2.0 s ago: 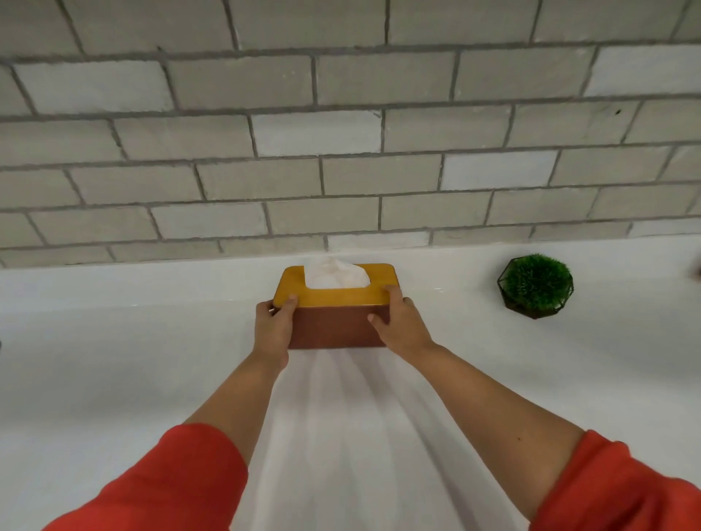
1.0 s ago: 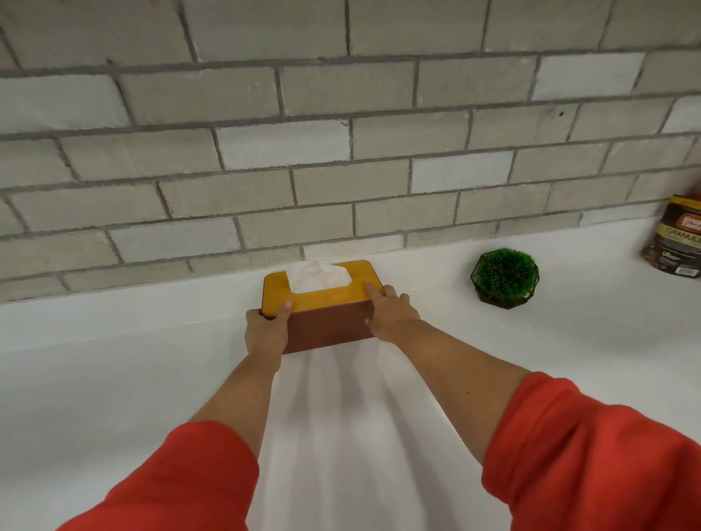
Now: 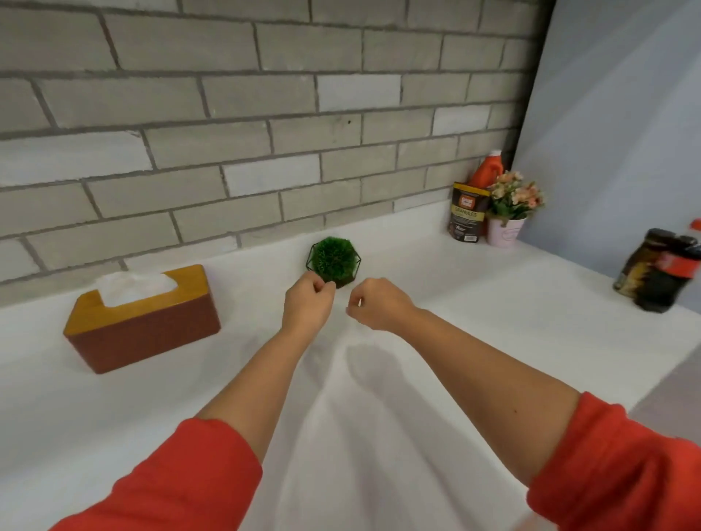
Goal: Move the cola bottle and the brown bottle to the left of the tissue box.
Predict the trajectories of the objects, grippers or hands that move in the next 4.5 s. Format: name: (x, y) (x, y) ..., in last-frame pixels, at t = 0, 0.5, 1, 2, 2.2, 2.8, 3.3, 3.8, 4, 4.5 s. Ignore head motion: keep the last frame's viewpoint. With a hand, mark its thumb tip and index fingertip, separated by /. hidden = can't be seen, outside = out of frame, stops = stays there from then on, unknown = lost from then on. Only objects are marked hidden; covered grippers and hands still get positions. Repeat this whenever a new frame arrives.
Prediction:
cola bottle with red cap: (670, 272) (670, 272) (670, 272) (670, 270) (655, 271) (609, 260) (582, 260) (513, 270) (461, 288) (279, 360)
small brown coffee drink bottle: (642, 263) (642, 263) (642, 263) (642, 263) (642, 263) (641, 265) (635, 266) (549, 267) (499, 279) (362, 328)
left hand: (329, 282)/(324, 293) (530, 298)/(524, 297) (603, 291)/(597, 289) (677, 283)/(642, 270) outside/(652, 256) (632, 259)/(605, 245) (602, 259)/(576, 245) (536, 266)/(503, 254) (483, 282)/(453, 268) (311, 345)/(266, 333)
right hand: (350, 305)/(350, 310) (542, 333)/(537, 339) (639, 321)/(637, 316) (652, 289)/(664, 278) (640, 297)/(643, 281) (648, 275)/(661, 264) (624, 270)/(640, 260) (540, 277)/(550, 261) (489, 293)/(497, 273) (345, 352)/(358, 314)

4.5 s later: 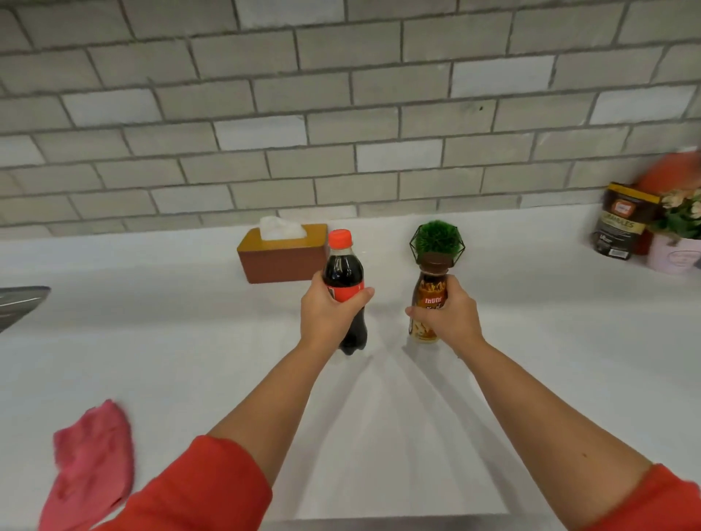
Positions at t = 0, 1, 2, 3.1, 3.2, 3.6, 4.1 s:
cola bottle with red cap: (346, 291) (192, 264) (196, 241) (208, 236) stops
small brown coffee drink bottle: (429, 297) (244, 267) (222, 249) (230, 246) stops
left hand: (372, 288)/(344, 272) (206, 250)/(184, 244) (204, 236)/(189, 227) (213, 235)/(199, 222) (212, 236)/(197, 222) (207, 234)/(174, 218) (253, 245)/(251, 248)
right hand: (405, 309)/(429, 284) (219, 270)/(240, 241) (197, 234)/(215, 219) (211, 227)/(224, 206) (212, 221)/(220, 202) (239, 223)/(240, 212) (296, 252)/(311, 239)

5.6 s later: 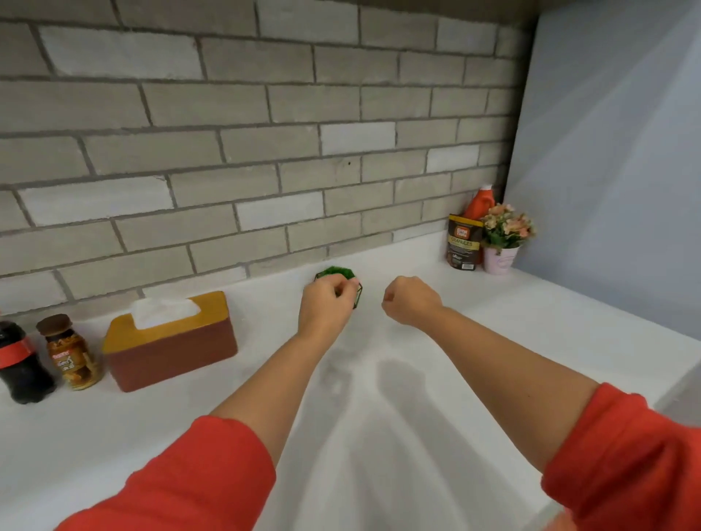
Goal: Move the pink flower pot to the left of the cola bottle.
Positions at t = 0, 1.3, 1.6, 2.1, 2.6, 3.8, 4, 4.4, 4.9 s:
pink pot of flowers: (504, 241) (504, 241) (504, 241) (507, 243) (513, 252) (263, 352) (208, 376) (111, 398) outside
left hand: (353, 277)/(349, 300) (499, 267)/(491, 257) (496, 265)/(485, 250) (500, 267)/(489, 253) (504, 270)/(496, 255) (251, 395)/(249, 388) (190, 421)/(184, 417) (94, 441)/(85, 442) outside
right hand: (393, 301)/(388, 304) (535, 276)/(531, 264) (523, 264)/(519, 246) (516, 252)/(517, 251) (520, 263)/(519, 260) (296, 383)/(290, 356) (249, 399)/(241, 372) (143, 419)/(150, 394) (24, 429)/(33, 410)

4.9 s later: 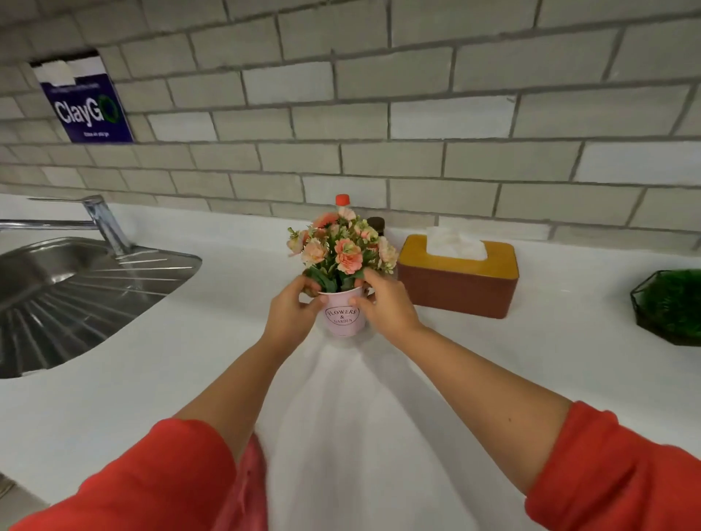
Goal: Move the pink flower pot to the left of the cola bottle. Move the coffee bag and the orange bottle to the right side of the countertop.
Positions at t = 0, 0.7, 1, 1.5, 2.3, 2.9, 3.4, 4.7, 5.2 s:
pink pot of flowers: (343, 278) (292, 234) (295, 233) (293, 234) (288, 233) (288, 230) (288, 230) hidden hidden
left hand: (324, 297)/(320, 290) (276, 255)/(274, 249) (281, 252)/(280, 247) (277, 246)/(279, 239) (274, 247)/(276, 237) (293, 255)/(295, 239) (390, 264)/(401, 246) outside outside
right hand: (352, 298)/(358, 287) (298, 260)/(304, 247) (296, 267)/(305, 248) (288, 274)/(299, 234) (293, 271)/(297, 238) (327, 272)/(326, 266) (433, 287)/(422, 293) outside outside

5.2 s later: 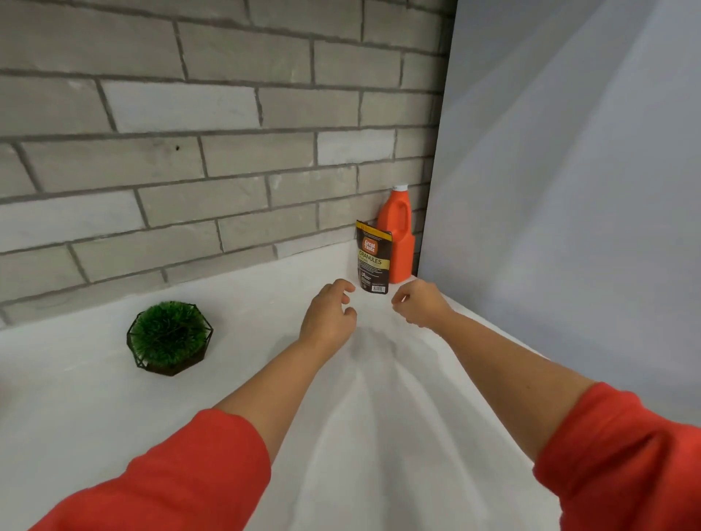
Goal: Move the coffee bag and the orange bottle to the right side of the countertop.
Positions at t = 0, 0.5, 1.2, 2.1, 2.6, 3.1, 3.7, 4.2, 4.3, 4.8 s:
dark coffee granules bag: (373, 258) (374, 258) (358, 271) (333, 278) (325, 275) (307, 283) (111, 349) outside outside outside
orange jug with white cap: (398, 235) (398, 235) (398, 235) (394, 235) (398, 239) (385, 254) (251, 313) (109, 362) (85, 370) (25, 352)
left hand: (349, 305)/(352, 286) (364, 280)/(366, 268) (353, 271)/(333, 256) (336, 264)/(330, 263) (326, 261)/(319, 261) (304, 261)/(301, 260) (80, 316)/(84, 303) outside outside outside
right hand: (397, 304)/(393, 303) (383, 258)/(392, 243) (381, 239)/(375, 238) (402, 212)/(411, 209) (404, 208)/(403, 213) (372, 198)/(380, 221) (214, 229)/(224, 263) (32, 273)/(46, 311) (10, 283)/(27, 319) outside/(3, 307)

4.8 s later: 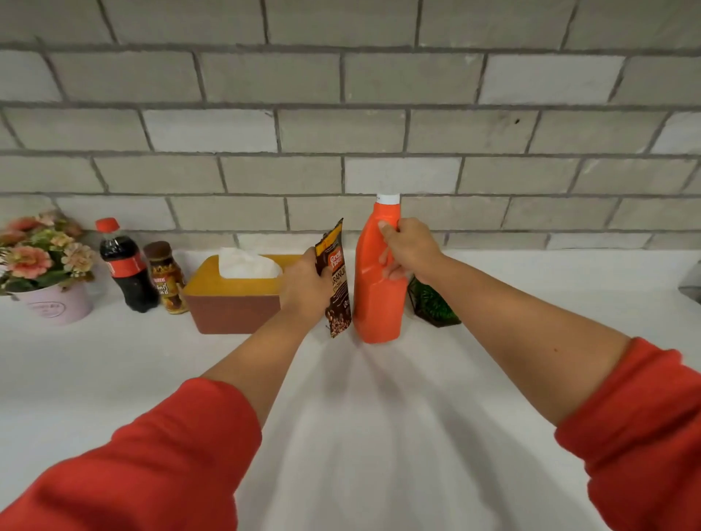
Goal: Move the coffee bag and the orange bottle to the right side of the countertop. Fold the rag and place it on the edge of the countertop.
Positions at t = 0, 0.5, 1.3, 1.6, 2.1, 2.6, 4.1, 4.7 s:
green plant in wire pot: (434, 301) (434, 301) (434, 301) (434, 301) (447, 292) (445, 292) (437, 307) (437, 307)
left hand: (327, 264)/(323, 260) (330, 273)/(326, 267) (346, 271)/(328, 254) (382, 275)/(381, 269) (446, 327)/(433, 299) (410, 314)/(412, 301) outside/(91, 516) outside
right hand: (381, 221)/(383, 236) (383, 223)/(384, 238) (376, 223)/(383, 234) (441, 231)/(444, 238) (465, 293)/(476, 271) (456, 283)/(456, 269) outside/(139, 527) outside

